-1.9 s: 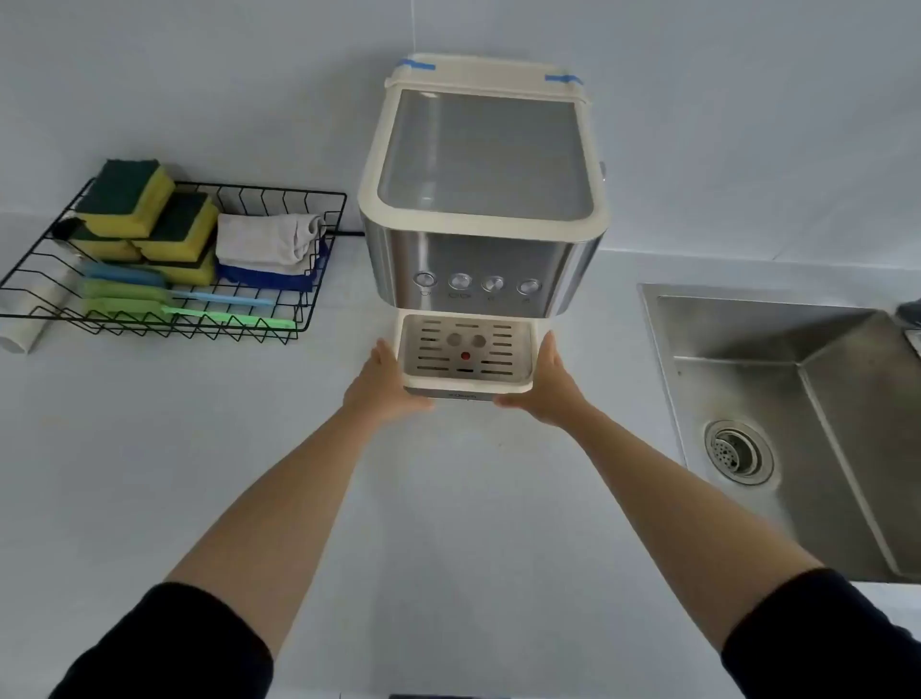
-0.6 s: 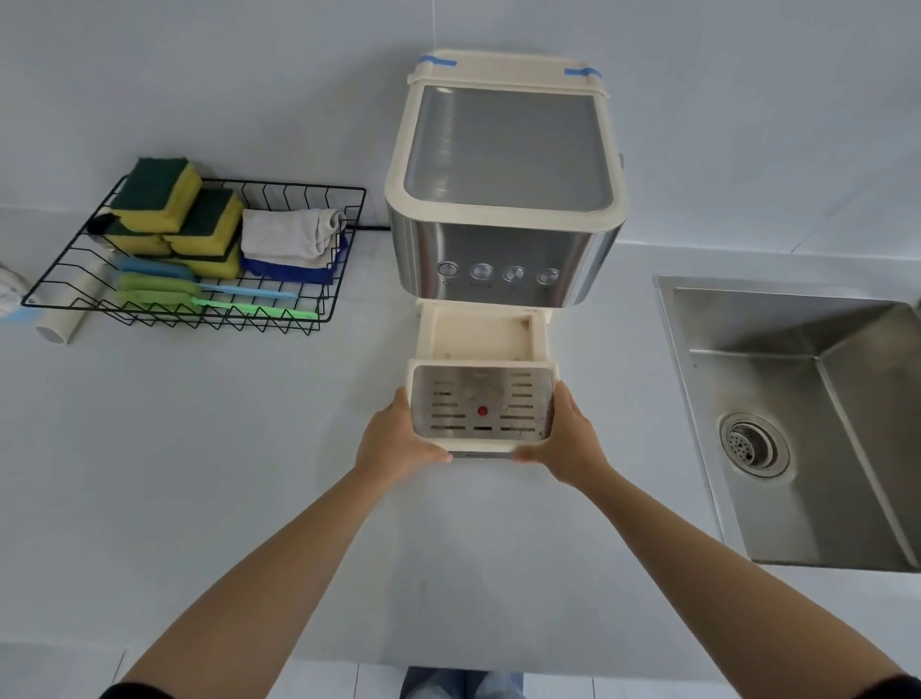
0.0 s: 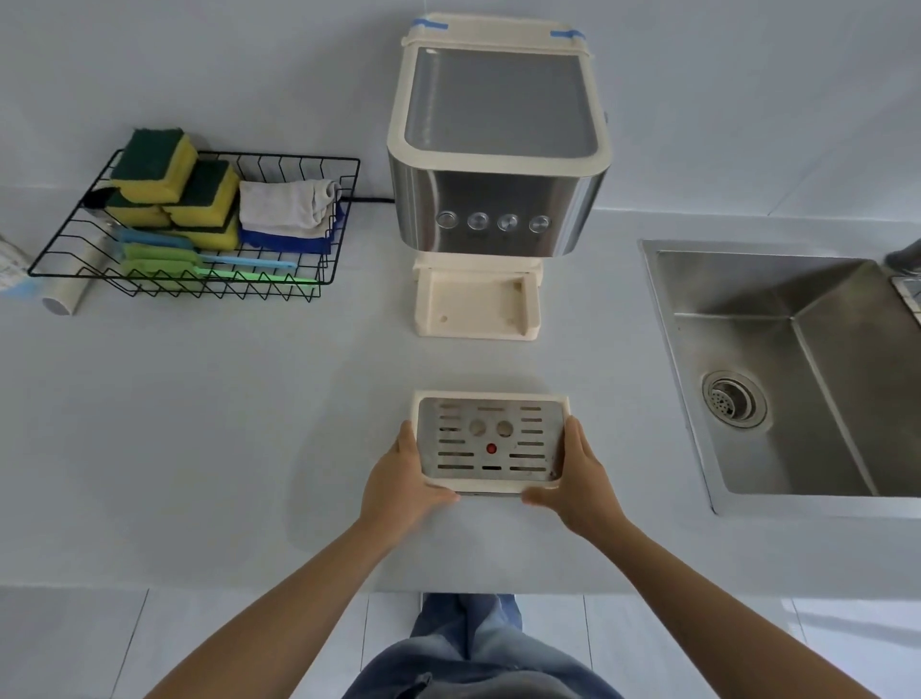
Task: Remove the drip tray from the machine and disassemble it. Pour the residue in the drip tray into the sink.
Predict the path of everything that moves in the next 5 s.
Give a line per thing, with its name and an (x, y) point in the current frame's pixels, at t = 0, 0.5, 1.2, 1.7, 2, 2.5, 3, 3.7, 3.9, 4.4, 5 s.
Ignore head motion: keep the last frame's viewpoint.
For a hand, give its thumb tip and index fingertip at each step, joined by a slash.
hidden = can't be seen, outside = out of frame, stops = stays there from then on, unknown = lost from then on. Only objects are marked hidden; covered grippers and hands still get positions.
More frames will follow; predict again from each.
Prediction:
cream drip tray with red float: (491, 444) (492, 452) (493, 456) (493, 456) (493, 456) (493, 456) (493, 456) (493, 456) (493, 456) (490, 455) (569, 407)
slotted metal drip grate: (491, 440) (492, 448) (493, 448) (493, 451) (507, 427) (599, 365) stops
left hand: (462, 493)/(424, 437) (463, 500)/(414, 404) (486, 488)/(483, 429) (484, 492)/(478, 446) (499, 463)/(495, 413) (586, 394)/(576, 356) (594, 398)/(585, 365) (511, 379)/(491, 326) (439, 408)/(418, 375) (415, 433)/(412, 434) (492, 371)/(491, 361)
right hand: (518, 494)/(546, 424) (520, 503)/(551, 427) (508, 483)/(501, 436) (511, 491)/(499, 436) (525, 467)/(517, 416) (619, 406)/(609, 359) (621, 405)/(604, 365) (591, 449)/(596, 352) (564, 499)/(577, 387) (544, 514)/(559, 394) (630, 469)/(649, 350)

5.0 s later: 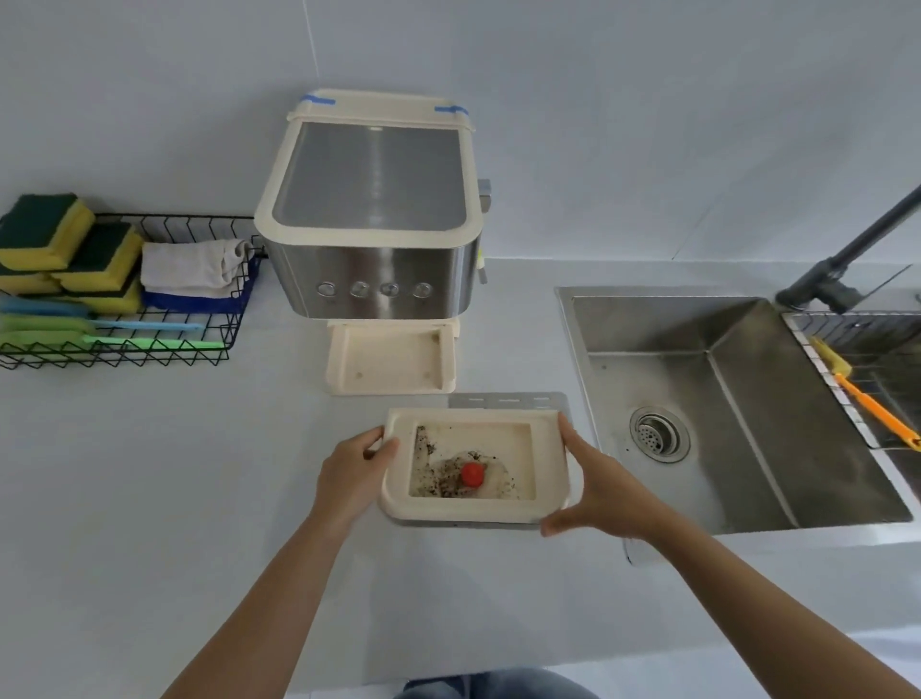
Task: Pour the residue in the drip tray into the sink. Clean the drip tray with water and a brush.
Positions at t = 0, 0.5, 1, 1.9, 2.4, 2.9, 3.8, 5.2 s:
cream drip tray with red float: (473, 467) (623, 411) (787, 386) (740, 373) (737, 357) (739, 378) (735, 351) (788, 347)
dark gray faucet lever: (876, 290) (876, 290) (876, 290) (876, 290) (876, 290) (876, 290) (876, 290) (915, 282)
left hand: (395, 434)/(398, 421) (543, 376)/(534, 359) (720, 354)/(696, 339) (691, 321)/(671, 323) (721, 288)/(728, 296) (746, 299)/(768, 305) (704, 299)/(677, 290) (747, 315)/(710, 331)
right hand: (533, 530)/(551, 403) (682, 479)/(692, 363) (847, 446)/(832, 340) (800, 438)/(759, 374) (747, 442)/(717, 399) (746, 450)/(677, 430) (767, 421)/(756, 367) outside/(901, 304)

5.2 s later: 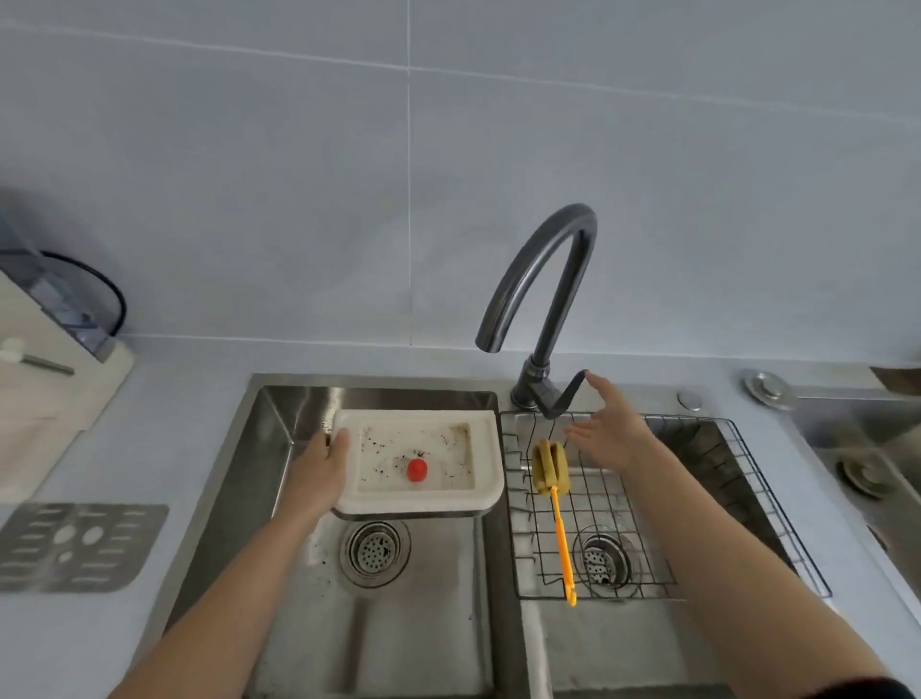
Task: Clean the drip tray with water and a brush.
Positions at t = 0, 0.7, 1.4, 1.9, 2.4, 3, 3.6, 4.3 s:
cream drip tray with red float: (416, 463) (418, 459) (425, 461) (427, 462) (435, 459) (450, 462) (476, 461) (478, 451)
sponge brush with orange handle: (554, 496) (554, 496) (554, 496) (554, 496) (555, 495) (594, 476) (511, 469) (470, 483)
left hand: (345, 425)/(341, 438) (344, 422)/(342, 434) (354, 422)/(355, 443) (356, 424)/(360, 446) (363, 421)/(365, 440) (378, 425)/(382, 442) (403, 424)/(412, 433) (407, 408)/(413, 416)
right hand: (578, 378)/(581, 413) (560, 378)/(551, 382) (562, 386)/(547, 393) (562, 379)/(553, 401) (549, 556)/(559, 558) (634, 570)/(607, 552) (555, 520)/(531, 477) (535, 520)/(493, 481)

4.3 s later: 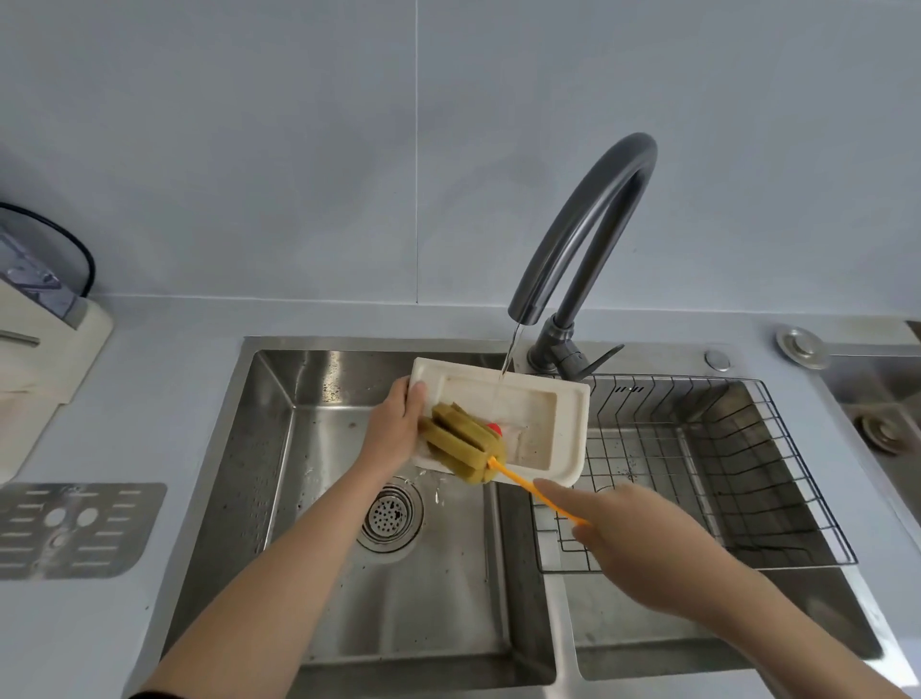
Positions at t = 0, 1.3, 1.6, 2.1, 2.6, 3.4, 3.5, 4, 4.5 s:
cream drip tray with red float: (498, 424) (469, 425) (474, 424) (444, 425) (427, 406) (514, 399) (519, 389) (519, 365) (462, 370)
sponge brush with orange handle: (494, 463) (533, 432) (487, 426) (510, 428) (518, 428) (524, 413) (519, 411) (540, 431) (560, 431)
left hand: (419, 378)/(426, 385) (392, 384)/(396, 387) (397, 383)/(403, 391) (368, 380)/(369, 376) (346, 370)/(350, 362) (434, 350)/(440, 346) (438, 344)/(444, 339) (432, 330)/(438, 326) (378, 331)/(385, 324)
right hand: (570, 509)/(522, 464) (606, 470)/(567, 438) (561, 463)/(519, 426) (588, 458)/(547, 424) (598, 475)/(552, 417) (610, 456)/(561, 409) (601, 465)/(551, 410) (655, 540)/(580, 459) (664, 478)/(602, 412)

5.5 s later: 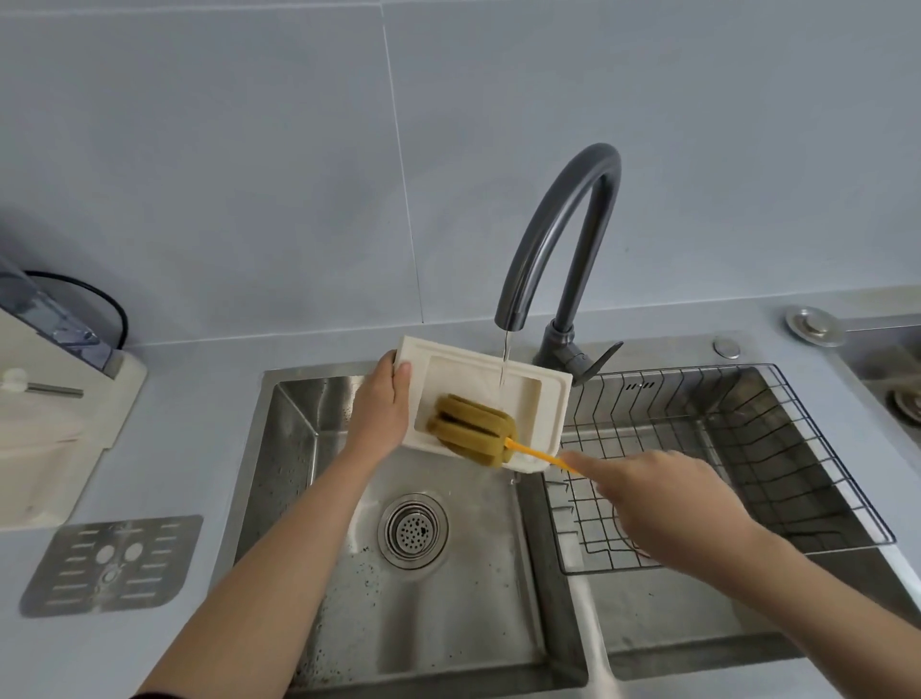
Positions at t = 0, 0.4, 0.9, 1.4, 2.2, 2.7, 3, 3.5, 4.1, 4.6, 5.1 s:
cream drip tray with red float: (481, 404) (492, 416) (455, 391) (435, 400) (425, 407) (413, 386) (429, 397) (459, 410) (472, 419) (466, 417) (456, 414)
sponge brush with orange handle: (509, 444) (507, 411) (537, 405) (521, 452) (567, 417) (580, 483) (628, 458) (605, 460) (581, 465) stops
left hand: (404, 357)/(406, 352) (418, 359)/(422, 359) (382, 351)/(384, 347) (364, 360)/(363, 352) (339, 365)/(346, 373) (321, 365)/(325, 371) (337, 370)/(346, 379) (370, 376)/(378, 386) (388, 382)/(395, 394) (383, 381)/(388, 391) (374, 381)/(378, 391)
right hand: (615, 468)/(545, 421) (601, 434)/(547, 395) (633, 439)/(573, 391) (615, 484)/(551, 434) (648, 459)/(607, 407) (679, 523)/(611, 462) (705, 530)/(667, 485) (632, 504)/(618, 504) (593, 509)/(599, 516) (591, 374)/(622, 358) (589, 328)/(588, 347)

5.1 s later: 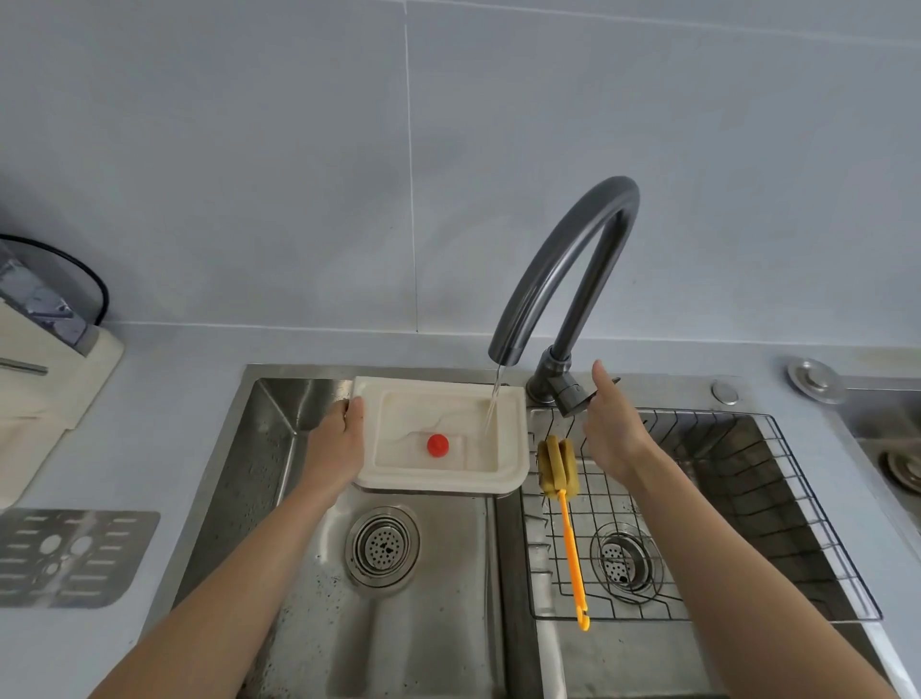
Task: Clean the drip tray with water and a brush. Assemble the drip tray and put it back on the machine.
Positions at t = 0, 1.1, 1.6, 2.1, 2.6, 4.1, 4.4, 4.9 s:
cream drip tray with red float: (439, 435) (380, 500) (340, 525) (369, 560) (382, 577) (380, 520) (364, 473) (338, 513)
left hand: (356, 393)/(360, 402) (294, 442)/(310, 461) (260, 443)/(274, 461) (278, 503)/(280, 524) (297, 532)/(293, 566) (296, 498)/(308, 521) (257, 437)/(284, 413) (218, 486)/(238, 447)
right hand: (587, 362)/(584, 379) (460, 510)/(453, 475) (422, 552)/(395, 556) (433, 591)/(422, 610) (463, 568)/(451, 590) (469, 486)/(460, 518) (461, 447)/(445, 431) (435, 480)/(414, 465)

